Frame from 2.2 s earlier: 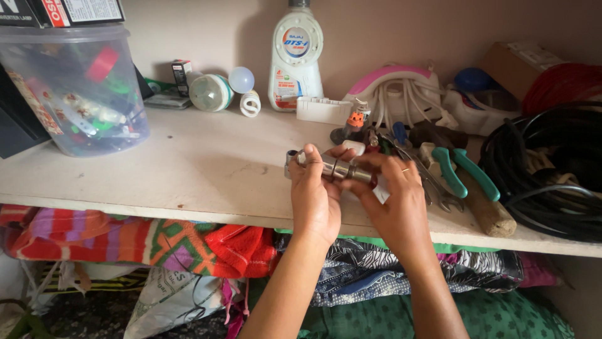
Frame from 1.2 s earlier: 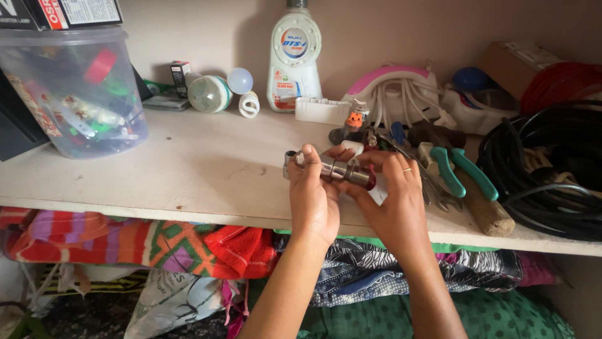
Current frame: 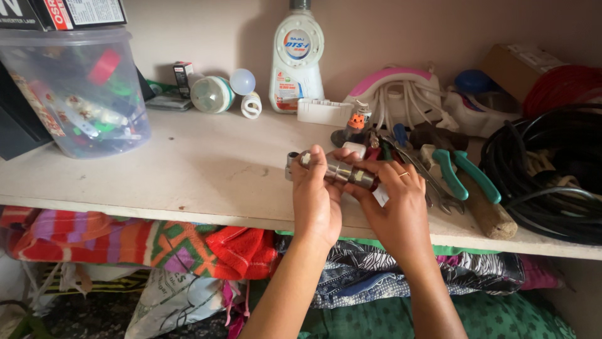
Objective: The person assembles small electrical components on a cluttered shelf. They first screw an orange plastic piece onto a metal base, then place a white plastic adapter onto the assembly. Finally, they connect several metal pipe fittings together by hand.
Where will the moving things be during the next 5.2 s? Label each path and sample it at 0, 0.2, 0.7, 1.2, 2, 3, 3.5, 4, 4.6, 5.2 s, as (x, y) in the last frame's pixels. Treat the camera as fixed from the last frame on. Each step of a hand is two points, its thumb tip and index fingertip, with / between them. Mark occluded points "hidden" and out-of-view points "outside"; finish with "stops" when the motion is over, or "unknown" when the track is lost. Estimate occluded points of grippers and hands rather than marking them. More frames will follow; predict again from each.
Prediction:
joined chrome pipe fittings: (339, 170) (340, 169) (345, 165) (347, 180) (276, 149) (277, 150) (294, 179) stops
short threaded chrome fitting: (291, 165) (291, 165) (291, 165) (291, 165) (291, 165) (310, 154) (334, 161) (332, 166) (327, 171) (326, 175)
left hand: (313, 148)/(318, 149) (323, 150)/(324, 152) (333, 147)/(330, 146) (327, 179)/(334, 170) (292, 156)/(269, 163) (274, 164)/(274, 158) (301, 188)/(280, 179) (306, 188)/(279, 182) (304, 189)/(281, 177) (310, 193)/(283, 183)
right hand: (349, 189)/(359, 166) (351, 184)/(363, 163) (360, 181)/(368, 164) (360, 190)/(369, 170) (363, 182)/(363, 172) (306, 159)/(319, 147) (339, 171)/(338, 146) (341, 178)/(341, 153) (340, 184)/(339, 159) (342, 173)/(339, 166)

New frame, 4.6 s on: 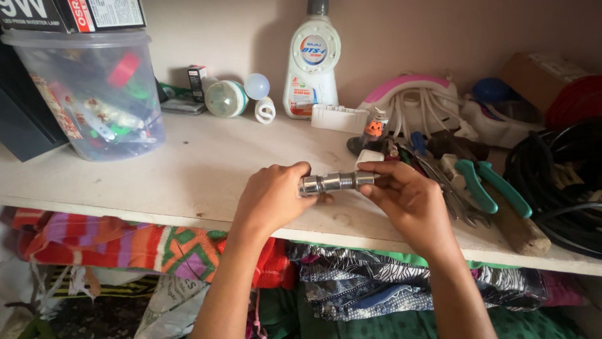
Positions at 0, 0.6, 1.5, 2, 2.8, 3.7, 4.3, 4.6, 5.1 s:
right hand: (365, 192)/(364, 166) (367, 181)/(363, 174) (362, 190)/(365, 179) (364, 193)/(363, 162) (362, 190)/(366, 166) (365, 181)/(366, 171) (367, 185)/(369, 177) (364, 178)/(370, 176) (359, 206)/(362, 162)

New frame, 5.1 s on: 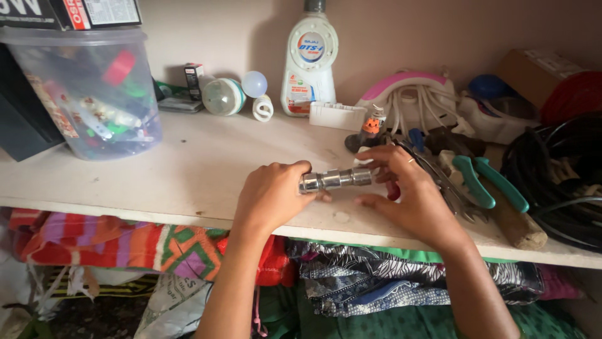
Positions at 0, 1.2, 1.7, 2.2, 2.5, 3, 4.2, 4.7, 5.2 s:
right hand: (359, 204)/(362, 159) (359, 194)/(363, 163) (361, 192)/(369, 173) (359, 202)/(363, 172) (356, 203)/(361, 165) (359, 194)/(365, 173) stops

